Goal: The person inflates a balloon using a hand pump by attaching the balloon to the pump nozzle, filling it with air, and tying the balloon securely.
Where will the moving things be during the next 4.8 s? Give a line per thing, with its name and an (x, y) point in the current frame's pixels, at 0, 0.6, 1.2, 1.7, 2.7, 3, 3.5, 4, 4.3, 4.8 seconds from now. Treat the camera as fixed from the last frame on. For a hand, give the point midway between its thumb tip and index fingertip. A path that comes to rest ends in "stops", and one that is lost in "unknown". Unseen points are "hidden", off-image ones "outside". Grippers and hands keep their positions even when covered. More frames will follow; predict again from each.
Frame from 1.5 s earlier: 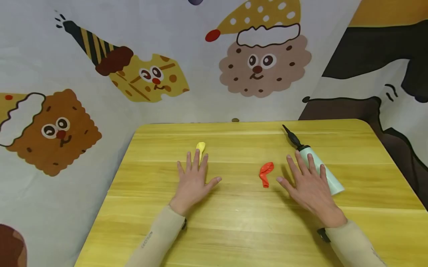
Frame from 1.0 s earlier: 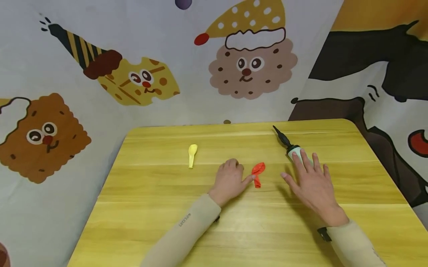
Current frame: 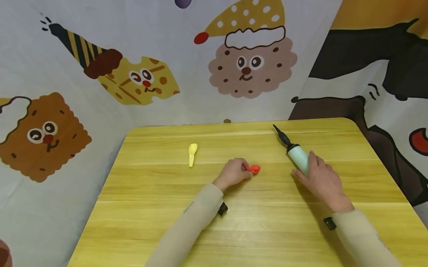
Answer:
red balloon: (254, 170) (226, 155) (209, 151) (204, 151) (209, 147) (205, 150) (204, 149) (207, 146) stops
mint green hand pump: (301, 159) (294, 158) (261, 178) (251, 187) (246, 185) (245, 184) (242, 184) (243, 182) stops
left hand: (252, 174) (227, 153) (208, 147) (202, 145) (211, 146) (213, 148) (215, 151) (215, 148) stops
right hand: (305, 163) (300, 165) (268, 184) (261, 194) (255, 191) (252, 190) (250, 189) (250, 187) stops

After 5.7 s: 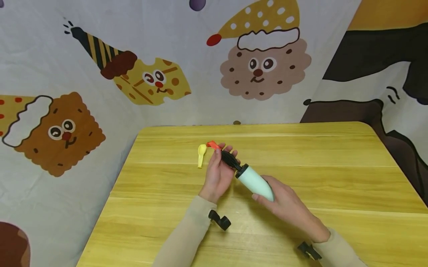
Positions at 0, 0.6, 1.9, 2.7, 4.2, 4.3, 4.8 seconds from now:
red balloon: (212, 145) (212, 146) (211, 145) (190, 132) (178, 129) (182, 129) (184, 133)
mint green hand pump: (252, 182) (251, 183) (249, 182) (240, 186) (237, 193) (238, 193) (241, 187)
left hand: (222, 146) (220, 149) (221, 146) (203, 143) (192, 141) (195, 143) (200, 144)
right hand: (257, 187) (255, 187) (254, 186) (247, 194) (244, 201) (246, 201) (248, 194)

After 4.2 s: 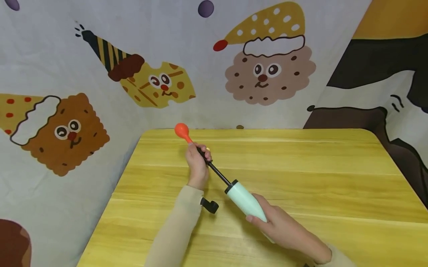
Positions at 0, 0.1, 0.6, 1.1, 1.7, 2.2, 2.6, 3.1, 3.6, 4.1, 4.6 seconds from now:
red balloon: (182, 131) (186, 132) (189, 136) (194, 139) (186, 135) (190, 135) (175, 133) (189, 139) (174, 137) (184, 140) (170, 138)
mint green hand pump: (241, 197) (242, 197) (245, 191) (232, 186) (239, 195) (228, 184) (234, 194) (228, 186) (232, 197) (226, 186) (232, 197)
left hand: (196, 144) (199, 145) (204, 147) (209, 153) (202, 148) (205, 149) (192, 145) (205, 153) (190, 149) (202, 155) (187, 151)
right hand: (248, 205) (249, 205) (251, 198) (237, 193) (245, 205) (235, 196) (242, 207) (234, 197) (240, 209) (231, 197) (240, 209)

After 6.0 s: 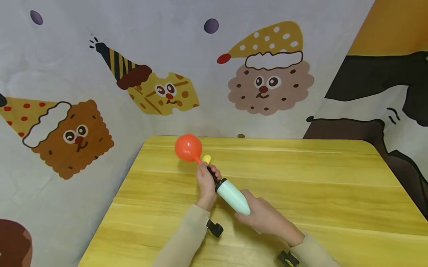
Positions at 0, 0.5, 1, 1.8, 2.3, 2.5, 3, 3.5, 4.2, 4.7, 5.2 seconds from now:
red balloon: (189, 148) (180, 143) (190, 147) (188, 145) (174, 137) (176, 139) (189, 148) (172, 142) (186, 149) (173, 143) (187, 149)
mint green hand pump: (231, 195) (244, 203) (236, 195) (235, 195) (240, 197) (239, 200) (232, 196) (238, 201) (233, 195) (239, 202) (236, 198)
left hand: (207, 164) (197, 157) (210, 162) (206, 162) (194, 152) (195, 154) (207, 165) (192, 157) (207, 165) (193, 158) (208, 166)
right hand: (237, 206) (251, 216) (241, 206) (239, 206) (248, 207) (246, 210) (236, 205) (246, 214) (238, 206) (246, 214) (241, 208)

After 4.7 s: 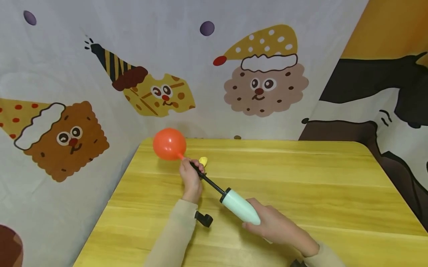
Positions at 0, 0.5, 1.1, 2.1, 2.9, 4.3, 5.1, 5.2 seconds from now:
red balloon: (169, 145) (183, 151) (174, 144) (181, 148) (186, 153) (188, 148) (161, 147) (168, 147)
left hand: (189, 159) (204, 168) (194, 160) (202, 165) (209, 170) (206, 167) (184, 162) (187, 164)
right hand: (242, 215) (237, 209) (245, 214) (243, 215) (241, 211) (241, 212) (237, 216) (233, 214)

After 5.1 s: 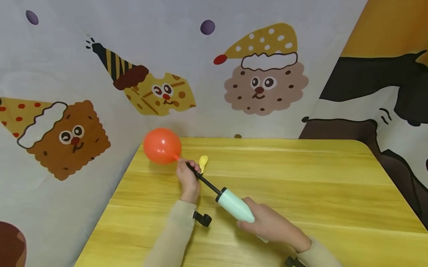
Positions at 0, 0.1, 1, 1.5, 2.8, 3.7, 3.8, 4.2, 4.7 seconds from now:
red balloon: (163, 146) (169, 145) (161, 146) (178, 149) (231, 164) (235, 138) (239, 143) (249, 148) (235, 145)
mint green hand pump: (231, 202) (228, 201) (233, 205) (224, 196) (308, 181) (314, 184) stops
left hand: (185, 160) (188, 162) (183, 161) (198, 165) (210, 165) (231, 171) (236, 172) (245, 178) (250, 186)
right hand: (238, 214) (234, 212) (240, 216) (229, 207) (314, 188) (260, 179) (253, 176) (239, 174) (237, 172)

